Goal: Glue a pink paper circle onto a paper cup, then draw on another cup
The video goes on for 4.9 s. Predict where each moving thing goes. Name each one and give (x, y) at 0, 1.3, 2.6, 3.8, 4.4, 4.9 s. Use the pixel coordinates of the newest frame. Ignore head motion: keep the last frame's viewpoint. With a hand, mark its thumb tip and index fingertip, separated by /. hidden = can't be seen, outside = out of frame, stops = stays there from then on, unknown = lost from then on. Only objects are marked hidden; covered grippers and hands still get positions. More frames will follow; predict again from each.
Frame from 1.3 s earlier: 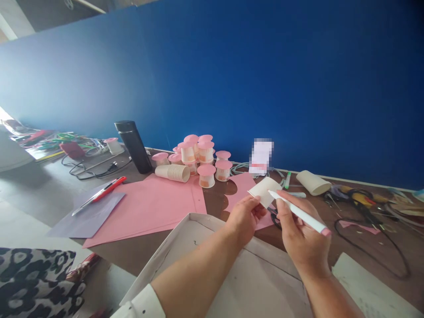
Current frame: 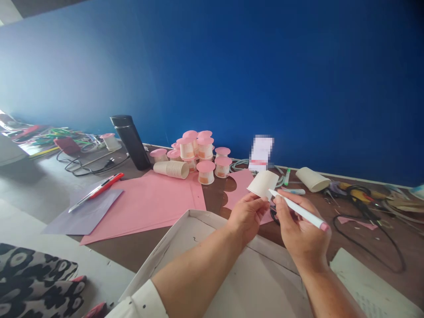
white marker with pink end: (299, 210) (297, 208) (294, 208) (292, 208) stops
left hand: (271, 198)/(269, 191) (270, 197)/(268, 192) (268, 195)/(267, 194) (264, 192)/(265, 191) stops

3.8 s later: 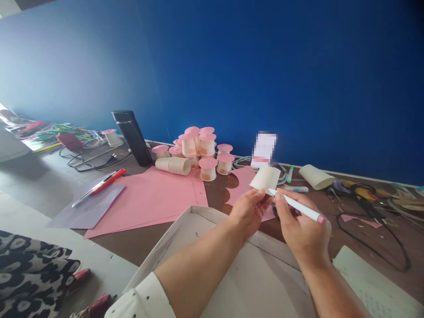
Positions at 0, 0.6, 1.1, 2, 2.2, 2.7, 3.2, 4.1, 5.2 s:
white paper cup: (266, 179) (266, 180) (265, 179) (265, 180) (270, 183) (280, 189) (267, 184) stops
white marker with pink end: (296, 205) (295, 204) (294, 205) (306, 207) (324, 207) (309, 200) (306, 202) (301, 207) (301, 205)
left hand: (267, 189)/(268, 188) (266, 189)/(269, 188) (264, 189)/(266, 188) (261, 190)/(262, 188) (261, 190)/(262, 189) (272, 194)/(273, 196) (265, 191)/(264, 190) (272, 192)/(271, 194) (275, 193)/(275, 192)
right hand: (279, 196)/(280, 191) (279, 197)/(279, 192) (277, 197)/(277, 193) (286, 196)/(285, 188) (310, 189)/(315, 179) (289, 186)/(296, 185) unknown

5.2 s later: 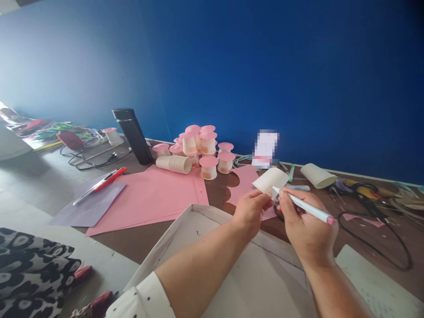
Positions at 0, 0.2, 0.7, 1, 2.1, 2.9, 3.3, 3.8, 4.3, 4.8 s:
left hand: (277, 192)/(277, 191) (276, 192)/(275, 193) (275, 192)/(276, 193) (274, 192)/(275, 193) (272, 189)/(271, 192) (269, 189)/(265, 189) (269, 189)/(268, 187) stops

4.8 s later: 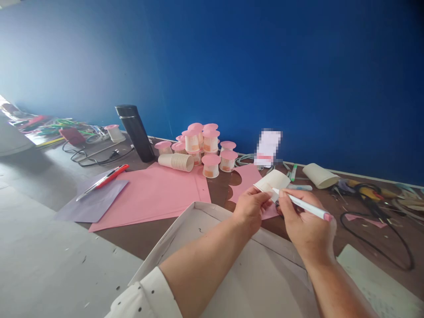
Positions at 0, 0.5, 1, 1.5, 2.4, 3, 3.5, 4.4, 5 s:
left hand: (276, 191)/(271, 186) (275, 191)/(270, 185) (273, 190)/(269, 185) (273, 191)/(269, 185) (270, 189)/(266, 184) stops

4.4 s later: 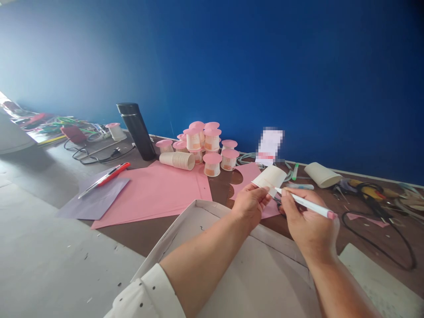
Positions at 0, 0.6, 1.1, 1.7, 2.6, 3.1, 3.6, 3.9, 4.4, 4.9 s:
white paper cup: (270, 179) (269, 179) (267, 178) (263, 177) (285, 186) (267, 174) (264, 169) stops
white marker with pink end: (304, 202) (303, 202) (297, 204) (302, 203) (310, 195) (326, 187) (302, 201) (295, 197) (292, 196) (291, 195)
left hand: (271, 187)/(268, 181) (270, 186)/(267, 181) (268, 185)/(264, 180) (265, 184)/(260, 181) (279, 195)/(280, 195) (264, 182)/(264, 184) (262, 180)/(262, 182) (263, 181)/(264, 182) (265, 181)/(266, 182) (267, 182)/(267, 183)
right hand: (286, 193)/(286, 190) (284, 193)/(284, 191) (279, 195)/(280, 193) (285, 192)/(284, 189) (301, 180)/(292, 179) (313, 174)/(314, 161) (283, 190)/(285, 184) (281, 189)/(283, 184) (277, 188)/(280, 184) (276, 189)/(278, 184)

